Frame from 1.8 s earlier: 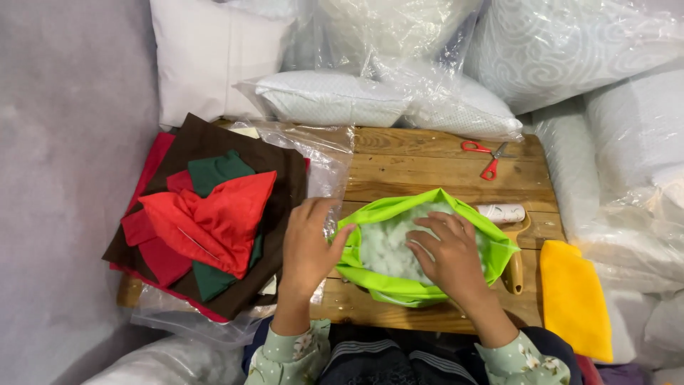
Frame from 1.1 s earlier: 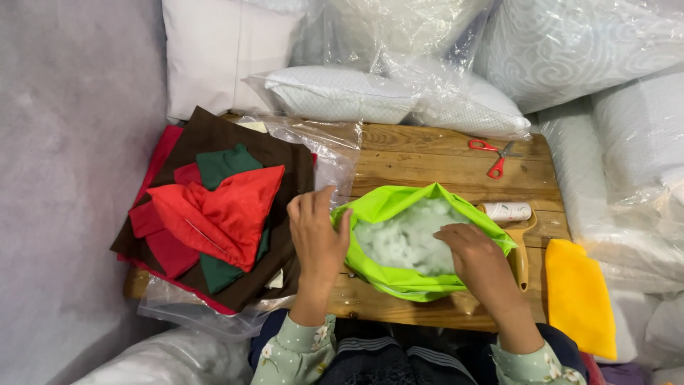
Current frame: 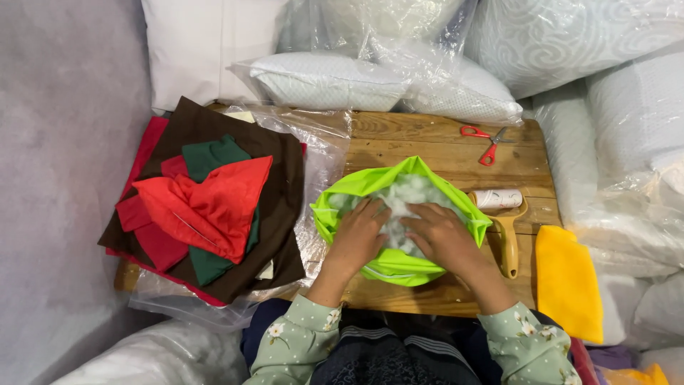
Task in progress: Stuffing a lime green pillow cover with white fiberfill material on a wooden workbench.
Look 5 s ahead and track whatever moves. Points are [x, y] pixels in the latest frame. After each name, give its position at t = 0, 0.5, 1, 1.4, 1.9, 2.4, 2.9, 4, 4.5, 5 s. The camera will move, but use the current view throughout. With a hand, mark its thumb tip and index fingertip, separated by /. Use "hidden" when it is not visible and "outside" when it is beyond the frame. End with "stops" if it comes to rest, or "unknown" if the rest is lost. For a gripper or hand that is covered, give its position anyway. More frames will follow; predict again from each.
lime green pillow cover: [400, 222] [406, 230] [401, 227] [404, 231] [418, 240] [408, 235] [396, 237] [409, 239] stops
left hand: [385, 237]/[389, 211] [353, 205]/[345, 204] [336, 209]/[335, 188] [296, 210]/[287, 192] [343, 246]/[343, 198] [311, 232]/[322, 191] [320, 221]/[323, 192] outside outside outside
right hand: [409, 234]/[403, 224] [477, 205]/[490, 190] [481, 214]/[475, 219] [548, 209]/[537, 217] [519, 209]/[541, 221] [444, 277]/[449, 204] [439, 259]/[451, 198] outside outside outside

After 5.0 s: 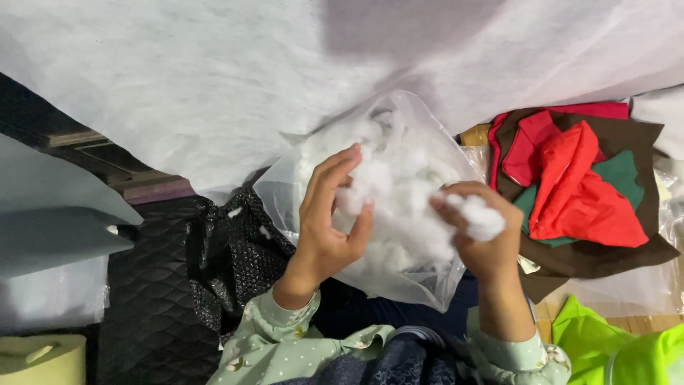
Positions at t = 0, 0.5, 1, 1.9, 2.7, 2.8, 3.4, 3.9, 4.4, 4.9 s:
large clump of white fiberfill: [422, 209] [542, 229] outside outside outside outside outside outside outside outside
left hand: [368, 200]/[359, 156] [440, 266]/[415, 175] outside [672, 376]/[668, 352] outside outside outside outside outside outside
right hand: [437, 204]/[443, 197] [489, 197]/[495, 187] outside outside outside outside outside outside outside outside

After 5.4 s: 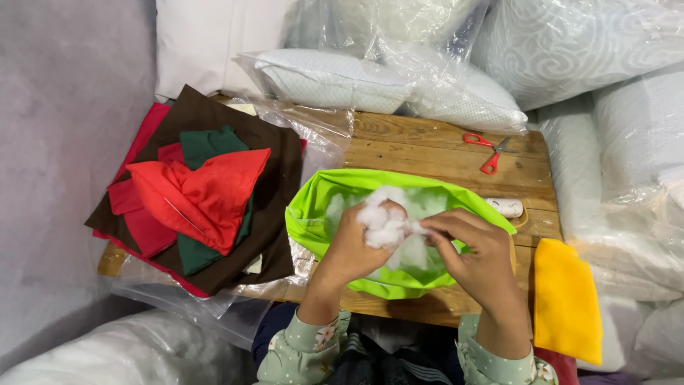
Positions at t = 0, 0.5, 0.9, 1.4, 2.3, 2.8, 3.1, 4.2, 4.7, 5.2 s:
large clump of white fiberfill: [387, 222] [364, 200] [386, 210] [382, 228] [385, 227] [340, 208] [341, 209] [336, 211] [374, 225] [379, 226]
left hand: [399, 233]/[405, 223] [393, 209]/[369, 201] [421, 240]/[389, 211] [390, 224]/[367, 197] [380, 225]/[365, 197] [352, 212]/[334, 185] [344, 213]/[339, 191] [364, 203]/[343, 201] [385, 229]/[385, 214] [396, 238]/[393, 223]
right hand: [429, 231]/[420, 224] [449, 233]/[433, 211] [422, 231]/[421, 215] [458, 218]/[457, 215] [418, 236]/[414, 200] [505, 197]/[509, 193] [405, 227]/[401, 212] [400, 261]/[385, 239] [401, 245]/[398, 203] [418, 230]/[408, 217]

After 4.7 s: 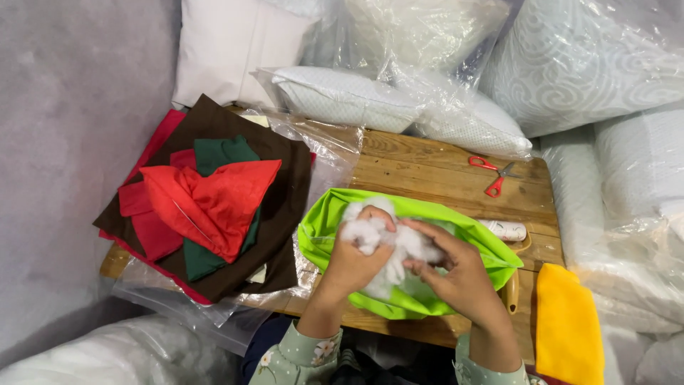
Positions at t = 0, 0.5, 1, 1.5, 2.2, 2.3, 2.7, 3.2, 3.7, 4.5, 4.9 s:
large clump of white fiberfill: [383, 241] [387, 242] [359, 234] [378, 246] [342, 226] [349, 225] [389, 240] [317, 219] [369, 238] [357, 222] [345, 229]
left hand: [394, 245]/[394, 231] [404, 255]/[402, 239] [376, 220]/[370, 215] [394, 250]/[396, 228] [351, 213]/[345, 197] [361, 216]/[350, 189] [408, 245]/[416, 215] [330, 198]/[326, 188] [372, 221]/[381, 200] [377, 211]/[375, 202] [362, 227]/[353, 191]
right hand: [409, 262]/[407, 220] [425, 248]/[416, 234] [427, 240]/[416, 227] [400, 255]/[405, 218] [388, 293]/[391, 280] [393, 295]/[392, 283] [403, 259]/[405, 233] [482, 233]/[483, 231] [436, 224]/[434, 217] [466, 228]/[466, 229] [391, 255]/[383, 239]

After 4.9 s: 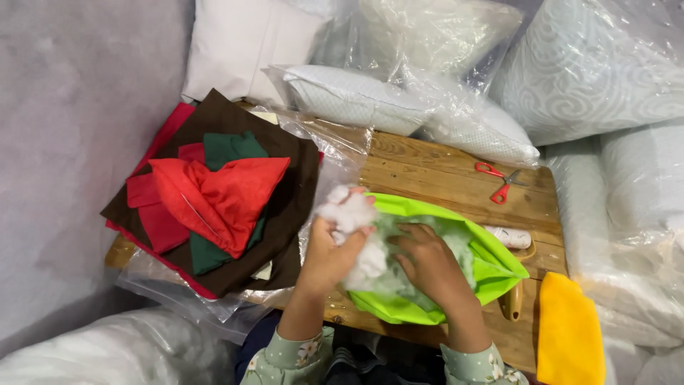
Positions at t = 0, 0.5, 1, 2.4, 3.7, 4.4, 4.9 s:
large clump of white fiberfill: [353, 230] [391, 251] [393, 243] [366, 247] [404, 242] hidden hidden
left hand: [370, 228]/[362, 192] [410, 253]/[420, 216] [374, 225]/[381, 217] [341, 199]/[351, 223] [428, 253]/[423, 228] [391, 254]/[401, 252] [363, 229]/[357, 213]
right hand: [396, 258]/[389, 241] [413, 247]/[409, 234] [489, 236]/[487, 229] [458, 245]/[464, 231] [418, 251]/[417, 244] [437, 313]/[433, 282] [528, 245]/[538, 234]

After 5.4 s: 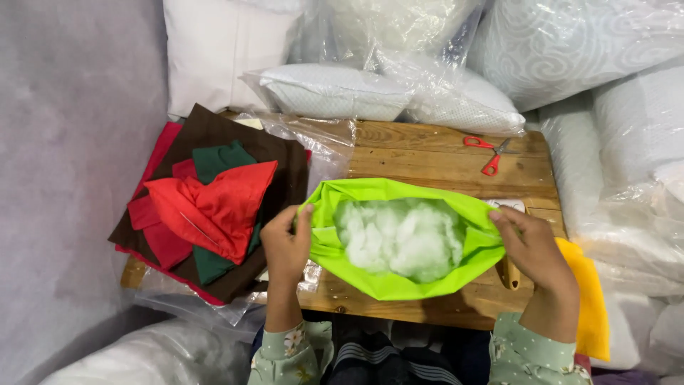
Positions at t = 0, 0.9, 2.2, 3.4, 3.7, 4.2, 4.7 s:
small clump of white fiberfill: hidden hidden hidden outside [294, 338] [405, 219] [375, 223]
left hand: [308, 207]/[309, 225] [334, 204]/[309, 194] [236, 364]/[239, 361] outside outside/[165, 344] [429, 229]/[427, 194] [379, 229]/[389, 212]
right hand: [495, 216]/[483, 223] [518, 207]/[515, 207] [341, 253]/[343, 240] outside [278, 358]/[261, 343] [438, 236]/[435, 226] [473, 220]/[461, 215]

